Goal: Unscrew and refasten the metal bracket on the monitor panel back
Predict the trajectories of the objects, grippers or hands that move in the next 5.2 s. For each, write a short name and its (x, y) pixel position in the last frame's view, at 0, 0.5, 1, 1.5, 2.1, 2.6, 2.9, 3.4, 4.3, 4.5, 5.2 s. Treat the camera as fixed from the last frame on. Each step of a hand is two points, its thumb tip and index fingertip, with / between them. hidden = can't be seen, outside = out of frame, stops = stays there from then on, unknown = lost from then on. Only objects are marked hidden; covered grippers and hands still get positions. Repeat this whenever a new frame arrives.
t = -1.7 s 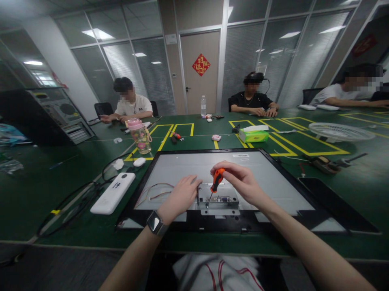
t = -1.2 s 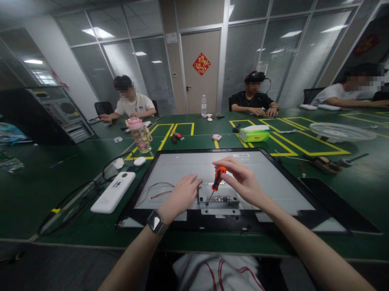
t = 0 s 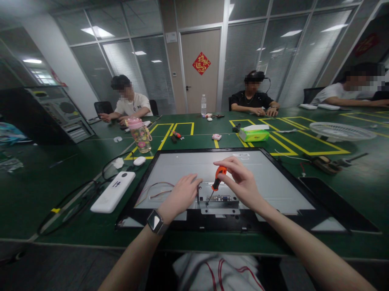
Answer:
right hand: (220, 173)/(213, 163) (222, 172)/(212, 162) (221, 172)/(212, 160) (221, 172)/(214, 164) (221, 172)/(213, 160) (220, 173)/(213, 161) (220, 173)/(213, 160) (219, 174)/(212, 163) (221, 172)/(211, 160) (219, 174)/(212, 164) (219, 174)/(215, 170)

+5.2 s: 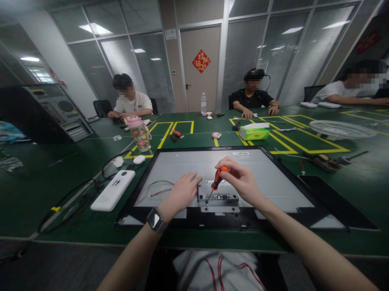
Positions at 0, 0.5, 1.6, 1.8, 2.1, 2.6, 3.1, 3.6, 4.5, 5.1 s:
right hand: (219, 172)/(214, 169) (224, 168)/(216, 165) (223, 174)/(214, 169) (223, 171)/(213, 164) (223, 174)/(215, 170) (223, 174)/(216, 171) (225, 171)/(216, 169) (225, 170)/(216, 166) (221, 173)/(215, 165) (224, 168)/(214, 157)

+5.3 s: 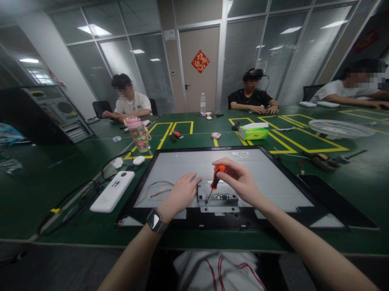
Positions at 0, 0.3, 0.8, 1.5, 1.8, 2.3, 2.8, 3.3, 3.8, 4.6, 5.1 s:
right hand: (218, 174)/(212, 165) (221, 170)/(211, 161) (220, 171)/(211, 159) (219, 171)/(214, 168) (224, 166)/(215, 161) (224, 169)/(216, 167) (223, 174)/(216, 173) (223, 174)/(216, 173) (218, 174)/(213, 165) (219, 172)/(217, 169) (222, 170)/(217, 168)

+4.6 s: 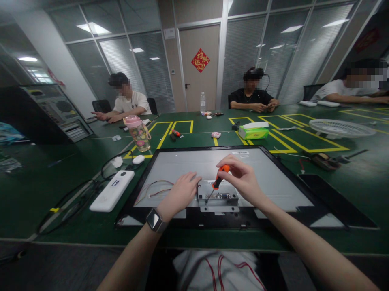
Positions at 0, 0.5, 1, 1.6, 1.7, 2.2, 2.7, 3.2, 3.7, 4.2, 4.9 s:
right hand: (219, 172)/(217, 168) (222, 169)/(217, 168) (221, 170)/(217, 169) (222, 169)/(213, 164) (221, 172)/(215, 168) (221, 173)/(212, 165) (220, 175)/(213, 167) (220, 171)/(211, 161) (218, 173)/(217, 165) (221, 170)/(212, 163) (216, 177)/(211, 165)

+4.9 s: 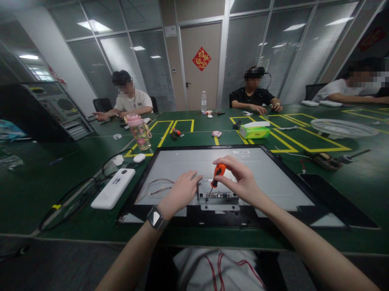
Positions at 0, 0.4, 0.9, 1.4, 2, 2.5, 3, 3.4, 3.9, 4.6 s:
right hand: (217, 176)/(212, 164) (221, 170)/(214, 161) (225, 167)/(214, 155) (223, 168)/(212, 154) (220, 171)/(214, 161) (218, 173)/(215, 164) (224, 166)/(214, 160) (224, 168)/(215, 165) (224, 169)/(214, 165) (223, 169)/(214, 161)

